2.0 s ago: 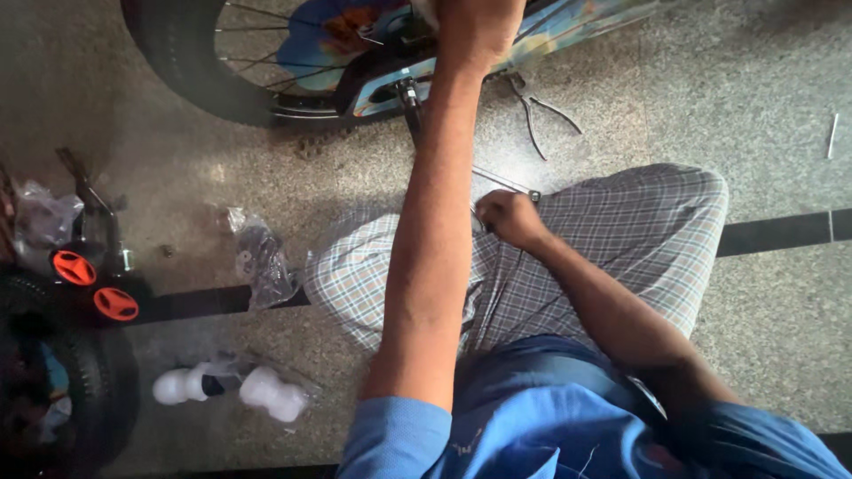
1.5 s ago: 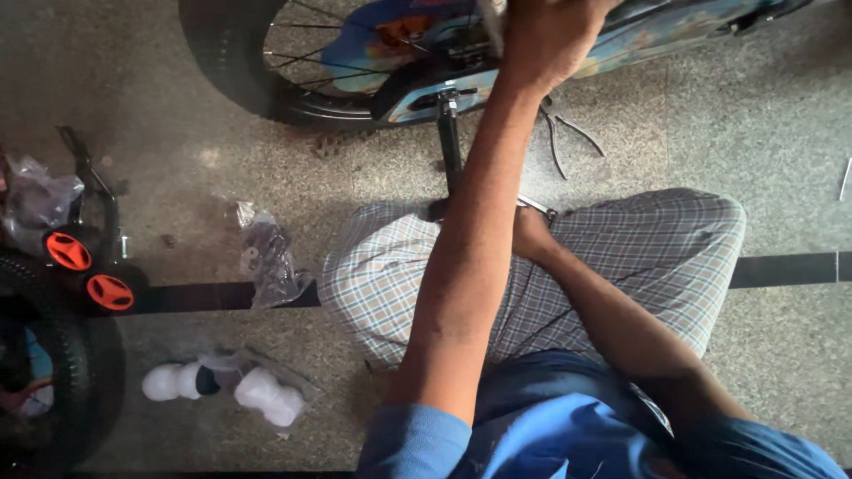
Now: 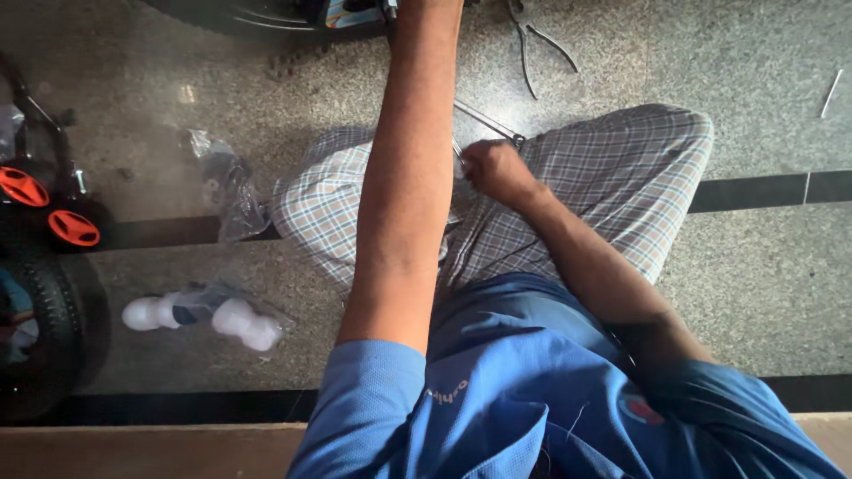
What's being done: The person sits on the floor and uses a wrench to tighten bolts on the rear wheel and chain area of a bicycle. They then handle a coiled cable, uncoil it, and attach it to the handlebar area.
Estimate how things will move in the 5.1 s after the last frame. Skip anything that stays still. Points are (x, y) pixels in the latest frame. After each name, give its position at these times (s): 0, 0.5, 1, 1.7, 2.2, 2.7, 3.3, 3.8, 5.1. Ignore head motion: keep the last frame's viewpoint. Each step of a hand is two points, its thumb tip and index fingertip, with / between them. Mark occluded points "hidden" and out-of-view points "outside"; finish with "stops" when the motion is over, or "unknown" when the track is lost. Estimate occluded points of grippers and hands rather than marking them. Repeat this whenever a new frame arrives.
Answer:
small silver wrench: (459, 153) (487, 150) (520, 145) outside outside outside outside (496, 5) (495, 64)
right hand: (464, 164)/(466, 162) (449, 180)/(460, 167) (508, 135)/(506, 126) outside outside outside outside (514, 22)/(514, 29) (524, 39)/(514, 27)

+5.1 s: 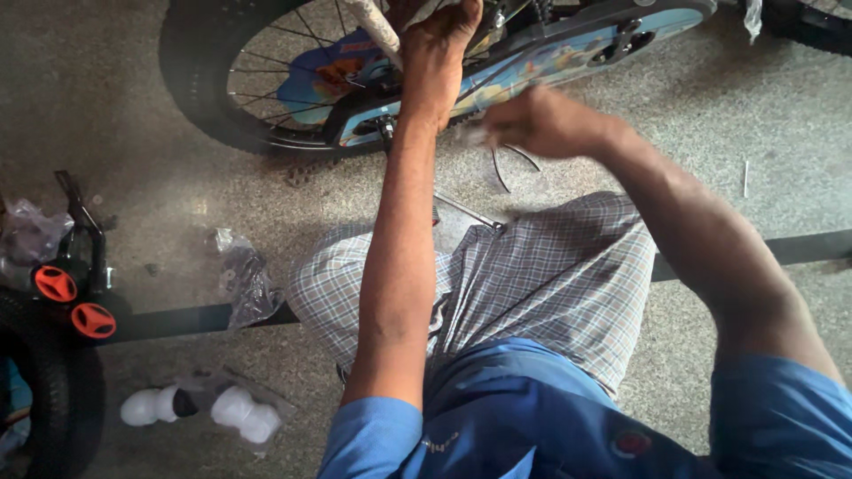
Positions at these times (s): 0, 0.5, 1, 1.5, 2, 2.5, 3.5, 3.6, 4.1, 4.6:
small silver wrench: (477, 130) (499, 72) (496, 91) (511, 60) (527, 22) (518, 18) (504, 122) (499, 134) (491, 148) (531, 75)
left hand: (478, 6)/(485, 23) (480, 4)/(487, 26) (480, 4)/(486, 20) (482, 5)/(488, 20) (482, 16)/(486, 8) (483, 3)/(486, 29) (479, 51)/(468, 45) (476, 54)/(467, 47) (466, 41)/(461, 50) (466, 23)/(464, 32)
right hand: (496, 114)/(489, 108) (524, 62)/(516, 62) (509, 85)/(506, 80) (518, 66)/(514, 69) (546, 26)/(549, 34) (550, 6)/(544, 5) (512, 126)/(512, 134) (505, 135)/(507, 145) (498, 153)/(499, 158) (540, 86)/(544, 85)

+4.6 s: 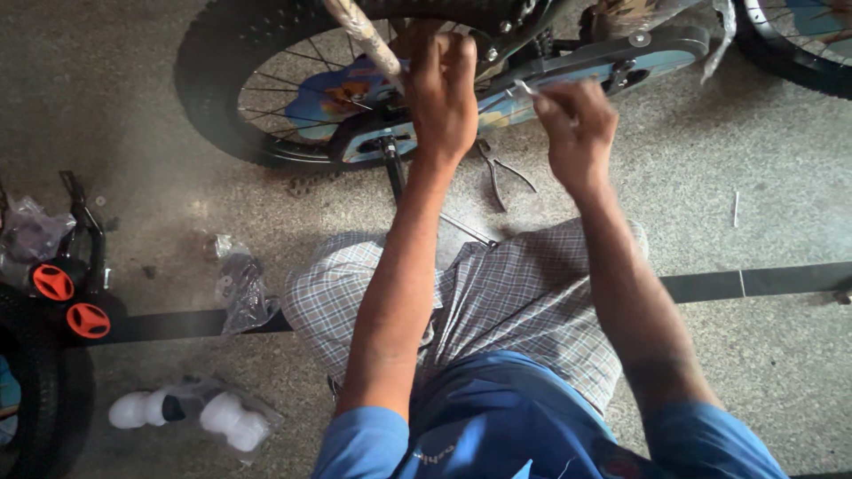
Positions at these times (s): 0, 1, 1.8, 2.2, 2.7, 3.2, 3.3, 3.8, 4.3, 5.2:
small silver wrench: (530, 92) (521, 51) (504, 57) (500, 64) (504, 177) (476, 208) (476, 212) (482, 218) (420, 192) (217, 363)
left hand: (473, 43)/(471, 50) (487, 40)/(504, 42) (478, 33)/(483, 46) (483, 37)/(487, 50) (491, 63)/(467, 68) (487, 62)/(466, 74) (488, 63)/(469, 73) (480, 79)/(462, 89) (379, 210)/(351, 198) (237, 361)/(228, 359)
right hand: (537, 102)/(542, 102) (548, 46)/(546, 47) (517, 52)/(534, 76) (511, 67)/(517, 94) (512, 179)/(511, 191) (486, 210)/(485, 220) (485, 213)/(484, 224) (477, 213)/(477, 217) (404, 205)/(394, 178) (218, 374)/(206, 371)

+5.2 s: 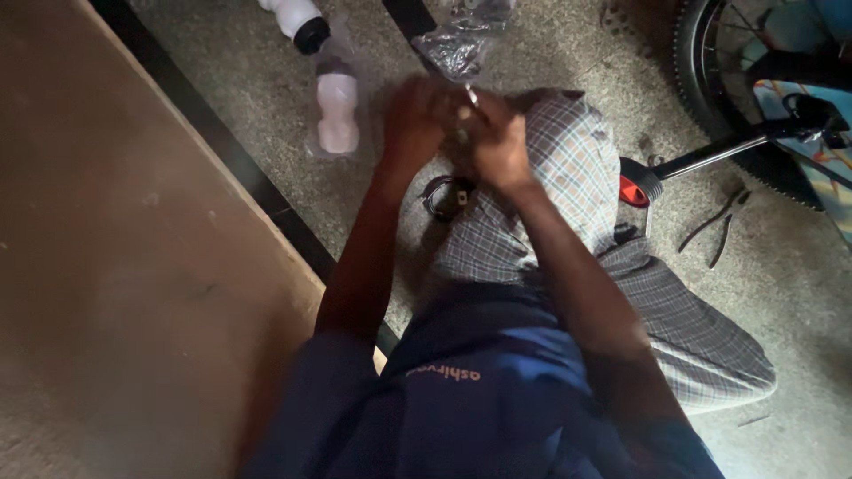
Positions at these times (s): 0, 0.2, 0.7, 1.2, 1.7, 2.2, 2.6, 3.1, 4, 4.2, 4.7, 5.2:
small silver wrench: (473, 97) (480, 123) (685, 168) outside (831, 328) (820, 309) (823, 311) (799, 298) (819, 300) (818, 307) (820, 331) (777, 324)
black brake cable with metal end: (447, 198) (450, 207) (599, 122) (831, 324) (796, 306) (778, 288) (777, 289) (787, 278) (785, 251) (802, 268) (811, 275) (799, 272)
left hand: (450, 106)/(446, 95) (458, 187)/(453, 177) (588, 139)/(592, 119) (826, 261)/(800, 283) (799, 299)/(788, 286) (762, 282)/(763, 283) (753, 290)/(760, 282) (768, 270)/(767, 263) (751, 218)/(765, 222) (786, 234)/(792, 235) (789, 214)/(792, 220) (784, 209)/(778, 224)
right hand: (464, 107)/(457, 91) (474, 133)/(468, 118) (667, 164)/(680, 138) outside (808, 316)/(804, 301) (797, 297)/(787, 281) (799, 295)/(788, 285) (770, 275)/(782, 274) (796, 281)/(797, 275) (804, 290)/(779, 280) (813, 314)/(786, 290) (778, 305)/(765, 284)

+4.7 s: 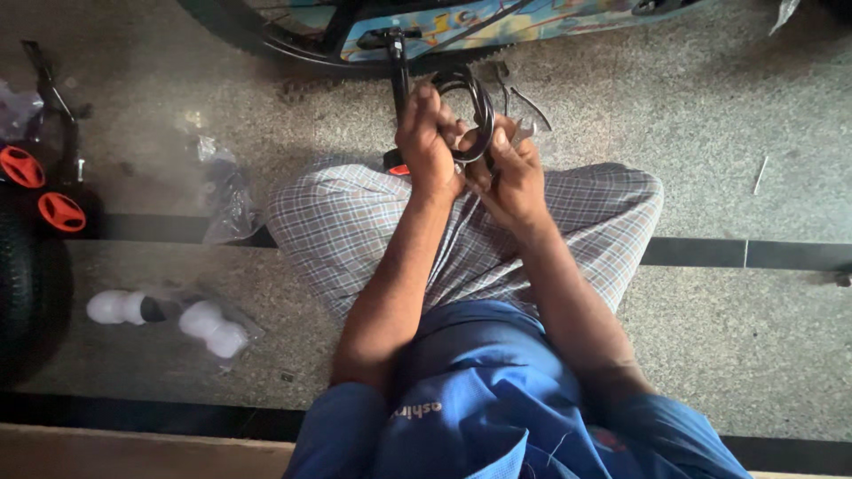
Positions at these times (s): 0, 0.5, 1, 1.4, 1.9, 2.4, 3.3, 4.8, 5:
small silver wrench: (520, 134) (518, 148) (515, 131) (520, 133) (529, 138) (543, 150) (555, 155) (545, 187) (547, 185)
black brake cable with metal end: (461, 116) (471, 113) (462, 112) (467, 123) (486, 137) (488, 144) (494, 146) (491, 176) (499, 169)
left hand: (424, 87)/(440, 83) (428, 83)/(444, 90) (428, 98)/(427, 87) (438, 103)/(445, 99) (478, 121)/(477, 110) (486, 127)/(480, 122) (465, 137)/(479, 136) (488, 164)/(480, 155) (467, 152)/(450, 164)
right hand: (501, 132)/(475, 133) (503, 137)/(481, 134) (501, 122)/(476, 136) (513, 125)/(485, 134) (499, 140)/(514, 133) (517, 146)/(521, 147) (536, 148)/(534, 135) (520, 163)/(515, 163) (554, 147)/(555, 153)

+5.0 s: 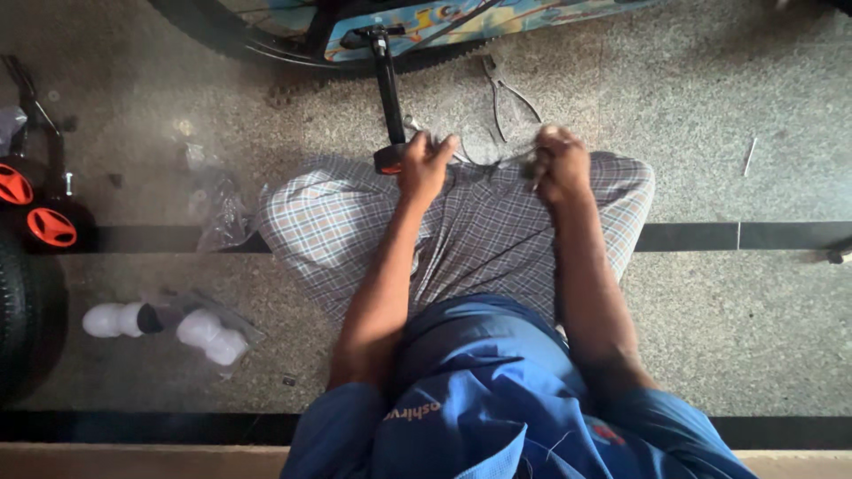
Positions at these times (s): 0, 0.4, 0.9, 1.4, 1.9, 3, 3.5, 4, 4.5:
small silver wrench: (539, 170) (563, 169) (632, 167) (763, 201) hidden (611, 137) (662, 173) hidden hidden
black brake cable with metal end: (490, 157) (492, 163) (521, 196) (536, 189) (554, 186) (570, 160) (587, 166) (602, 133) (662, 133)
black brake cable: hidden hidden (574, 184) (639, 180) (673, 276) (594, 271) stops
left hand: (456, 142)/(440, 155) (420, 128)/(423, 124) (441, 161)/(440, 161) (440, 157)/(434, 159) (471, 160)/(470, 158) (547, 187)/(547, 179) (524, 168)/(522, 165) (579, 136)/(574, 129) (648, 135)/(641, 125)
right hand: (544, 131)/(546, 138) (606, 109)/(591, 126) (702, 117)/(684, 115) outside (831, 241)/(824, 238) (613, 130)/(609, 131) (677, 128)/(669, 135) (628, 144)/(627, 129) (673, 143)/(685, 114)

